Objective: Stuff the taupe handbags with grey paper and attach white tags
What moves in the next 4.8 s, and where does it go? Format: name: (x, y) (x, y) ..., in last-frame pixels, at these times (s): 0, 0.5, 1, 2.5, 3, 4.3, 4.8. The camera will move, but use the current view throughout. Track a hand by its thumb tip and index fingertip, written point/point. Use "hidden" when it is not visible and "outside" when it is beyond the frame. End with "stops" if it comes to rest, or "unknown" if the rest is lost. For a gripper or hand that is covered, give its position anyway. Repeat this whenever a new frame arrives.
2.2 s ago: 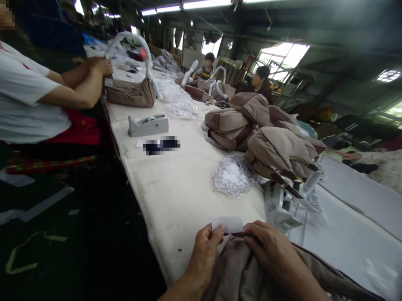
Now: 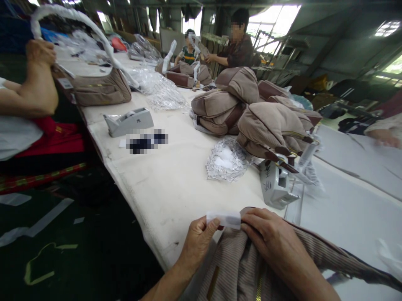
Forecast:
taupe corduroy handbag: (254, 263) (251, 261) (252, 259) (254, 256) (257, 259) (272, 243) (275, 241)
small white paper tag: (224, 220) (235, 214) (230, 214) (235, 210) (239, 219) (242, 227) (241, 226)
left hand: (220, 217)/(224, 226) (242, 220)/(240, 219) (240, 216)/(238, 220) (242, 219)/(244, 216) (239, 220)/(243, 221) (241, 227)/(241, 233) (242, 226)/(240, 233)
right hand: (244, 222)/(240, 229) (258, 213)/(249, 192) (244, 211)/(244, 219) (246, 215)/(251, 225) (253, 222)/(252, 236) (324, 217)/(323, 220) (299, 188)/(302, 190)

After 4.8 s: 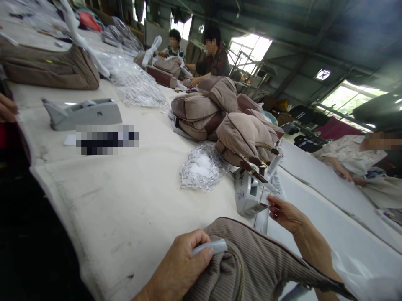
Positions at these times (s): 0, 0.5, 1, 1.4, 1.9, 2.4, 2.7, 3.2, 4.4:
taupe corduroy handbag: (245, 264) (238, 266) (237, 298) outside outside outside outside outside outside
small white paper tag: (211, 247) (207, 246) (216, 258) (213, 258) (214, 257) (227, 250) (240, 248) (236, 243) (216, 243)
left hand: (212, 248)/(210, 257) (211, 249)/(208, 258) (220, 257)/(218, 265) (219, 260)/(219, 268) (219, 262)/(219, 268) (229, 250)/(223, 257) (238, 250)/(235, 259) (230, 242)/(229, 245) (222, 244)/(219, 252)

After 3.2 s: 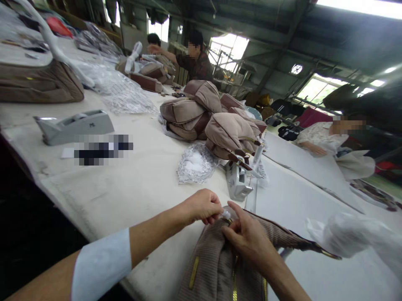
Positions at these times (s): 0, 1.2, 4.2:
taupe corduroy handbag: (229, 263) (228, 250) (159, 115)
small white paper tag: (227, 214) (212, 216) hidden
left hand: (222, 213)/(221, 215) (216, 216)/(214, 222) (166, 121)/(154, 111)
right hand: (226, 223)/(227, 201) (223, 214)/(221, 220) (206, 135)/(207, 131)

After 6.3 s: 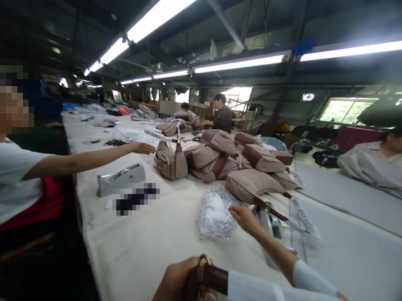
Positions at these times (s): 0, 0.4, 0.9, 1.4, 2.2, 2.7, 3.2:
taupe corduroy handbag: (201, 288) (218, 275) outside outside outside outside outside
small white paper tag: hidden hidden (259, 226) outside outside outside outside
left hand: (211, 293)/(215, 275) (211, 279)/(215, 250) (228, 284)/(223, 246) outside outside/(193, 290) outside/(201, 287) outside/(204, 296)
right hand: (227, 212)/(229, 216) (217, 214)/(219, 216) (254, 236)/(254, 237) outside outside/(212, 298) (232, 300)/(219, 295) outside/(218, 288)

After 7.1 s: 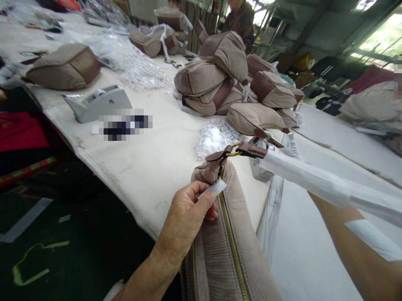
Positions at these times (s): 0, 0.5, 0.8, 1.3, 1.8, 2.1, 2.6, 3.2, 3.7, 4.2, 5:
taupe corduroy handbag: (226, 238) (226, 236) (226, 232) (217, 230) (223, 234) (220, 235) (222, 235) (216, 229) (219, 244) (226, 216) (231, 186)
small white paper tag: (214, 190) (214, 191) (217, 192) (211, 194) (219, 195) (216, 202) (216, 205) (212, 194) (213, 197) (236, 203) hidden
left hand: (219, 190)/(215, 197) (220, 189)/(216, 198) (221, 192)/(219, 199) (217, 193)/(217, 200) (221, 196)/(217, 205) (221, 207)/(216, 216) (220, 209)/(220, 218) (206, 197)/(206, 204) (218, 196)/(216, 207) (187, 189)/(191, 179) (197, 191)/(200, 188)

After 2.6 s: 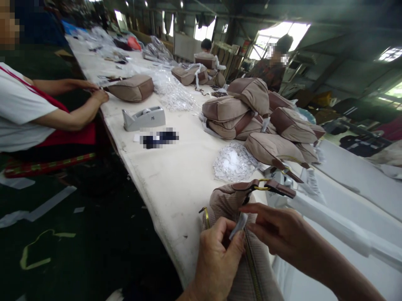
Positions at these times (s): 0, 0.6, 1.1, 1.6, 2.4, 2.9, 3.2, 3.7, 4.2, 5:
taupe corduroy handbag: (244, 255) (239, 248) (240, 264) (244, 240) (250, 211) (264, 231) (265, 243) (259, 243) (261, 243) (255, 243)
small white paper tag: (239, 225) (236, 214) (236, 217) (255, 229) hidden hidden hidden hidden hidden hidden
small white paper tag: hidden hidden hidden hidden (240, 163) (244, 234) (231, 221) (215, 222) (223, 217) (227, 210)
left hand: (242, 230)/(241, 239) (233, 215)/(229, 222) (242, 217)/(238, 227) (210, 204)/(212, 196) (218, 209)/(219, 207) (226, 209)/(242, 222) (234, 220)/(237, 228) (215, 221)/(215, 228) (227, 213)/(228, 218) (231, 207)/(229, 211)
right hand: (250, 224)/(239, 216) (247, 232)/(231, 217) (257, 258)/(242, 245) (284, 241)/(276, 230) (245, 163)/(243, 165) (264, 238)/(258, 237) (241, 210)/(230, 205) (237, 213)/(235, 218) (235, 214)/(233, 222) (241, 204)/(228, 197)

